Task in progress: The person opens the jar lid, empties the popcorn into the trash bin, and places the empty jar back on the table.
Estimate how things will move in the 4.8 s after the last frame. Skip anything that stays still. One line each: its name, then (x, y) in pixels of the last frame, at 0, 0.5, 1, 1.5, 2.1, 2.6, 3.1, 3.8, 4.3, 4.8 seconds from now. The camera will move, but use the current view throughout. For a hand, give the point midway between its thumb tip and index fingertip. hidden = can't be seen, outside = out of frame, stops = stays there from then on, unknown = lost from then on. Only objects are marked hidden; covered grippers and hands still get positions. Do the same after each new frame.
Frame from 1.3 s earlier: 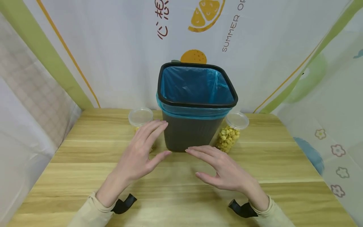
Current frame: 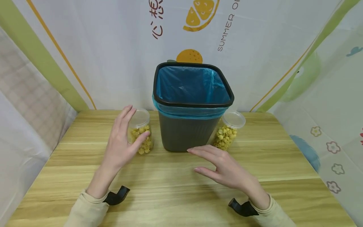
clear plastic popcorn jar: (141, 134) (141, 134) (141, 134) (142, 132) (140, 133) (140, 133) (142, 134) (150, 138) (159, 145) (165, 151)
clear round jar lid: (137, 117) (137, 117) (137, 117) (137, 118) (135, 116) (137, 114) (140, 113) (155, 121) (172, 132) (185, 141)
left hand: (139, 120) (133, 119) (131, 120) (136, 124) (133, 123) (134, 121) (137, 123) (148, 129) (161, 138) (171, 147)
right hand: (189, 162) (188, 163) (187, 164) (187, 163) (188, 162) (189, 160) (190, 158) (192, 155) (194, 153) (195, 150)

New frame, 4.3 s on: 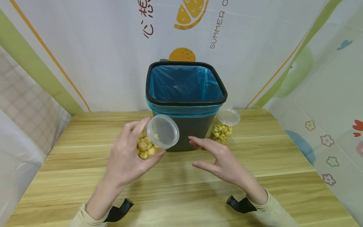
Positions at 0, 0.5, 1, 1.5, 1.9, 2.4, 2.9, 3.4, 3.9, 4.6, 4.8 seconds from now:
clear plastic popcorn jar: (147, 144) (155, 151) (156, 155) (160, 157) stops
clear round jar lid: (164, 131) (178, 140) (186, 149) (191, 152) stops
left hand: (154, 138) (165, 146) (173, 152) (177, 157) stops

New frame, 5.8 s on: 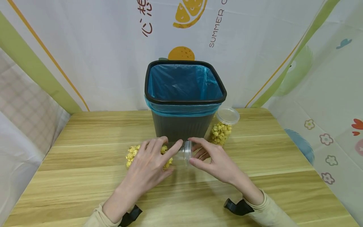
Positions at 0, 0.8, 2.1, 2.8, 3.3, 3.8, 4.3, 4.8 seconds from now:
clear round jar lid: (188, 153) (188, 153) (189, 153) (189, 152) (189, 152) (191, 153) (198, 151) (200, 151)
right hand: (185, 150) (185, 149) (184, 154) (185, 150) (184, 153) (188, 153) (194, 150) (197, 151)

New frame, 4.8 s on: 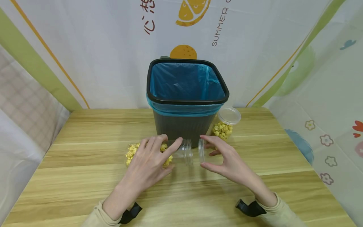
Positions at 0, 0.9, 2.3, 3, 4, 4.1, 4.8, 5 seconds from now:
clear round jar lid: (202, 151) (210, 156) (216, 161) (216, 162) stops
right hand: (198, 151) (204, 154) (210, 160) (211, 163) (210, 161) (210, 160) (216, 145) (219, 142)

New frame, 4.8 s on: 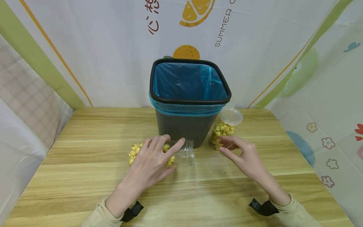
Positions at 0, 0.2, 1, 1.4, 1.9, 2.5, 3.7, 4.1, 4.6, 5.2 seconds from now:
clear plastic popcorn jar: (162, 154) (162, 155) (161, 154) (163, 153) (163, 151) (157, 144) (149, 129) (146, 122) (142, 103) (131, 73)
left hand: (177, 154) (177, 154) (177, 153) (179, 154) (181, 153) (175, 145) (170, 129) (169, 120) (166, 102) (154, 68)
right hand: (218, 145) (220, 142) (229, 127) (233, 117) (236, 105) (230, 91) (221, 80) (218, 85) stops

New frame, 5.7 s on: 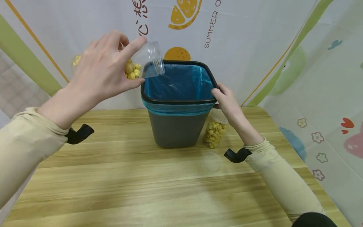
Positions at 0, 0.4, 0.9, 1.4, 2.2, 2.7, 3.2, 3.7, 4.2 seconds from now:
clear plastic popcorn jar: (119, 64) (121, 57) (123, 54) (126, 51) (126, 48) (126, 47) (128, 44) (130, 42) (134, 40)
left hand: (140, 61) (145, 57) (146, 56) (146, 57) (147, 57) (148, 55) (149, 51) (152, 50) (154, 51)

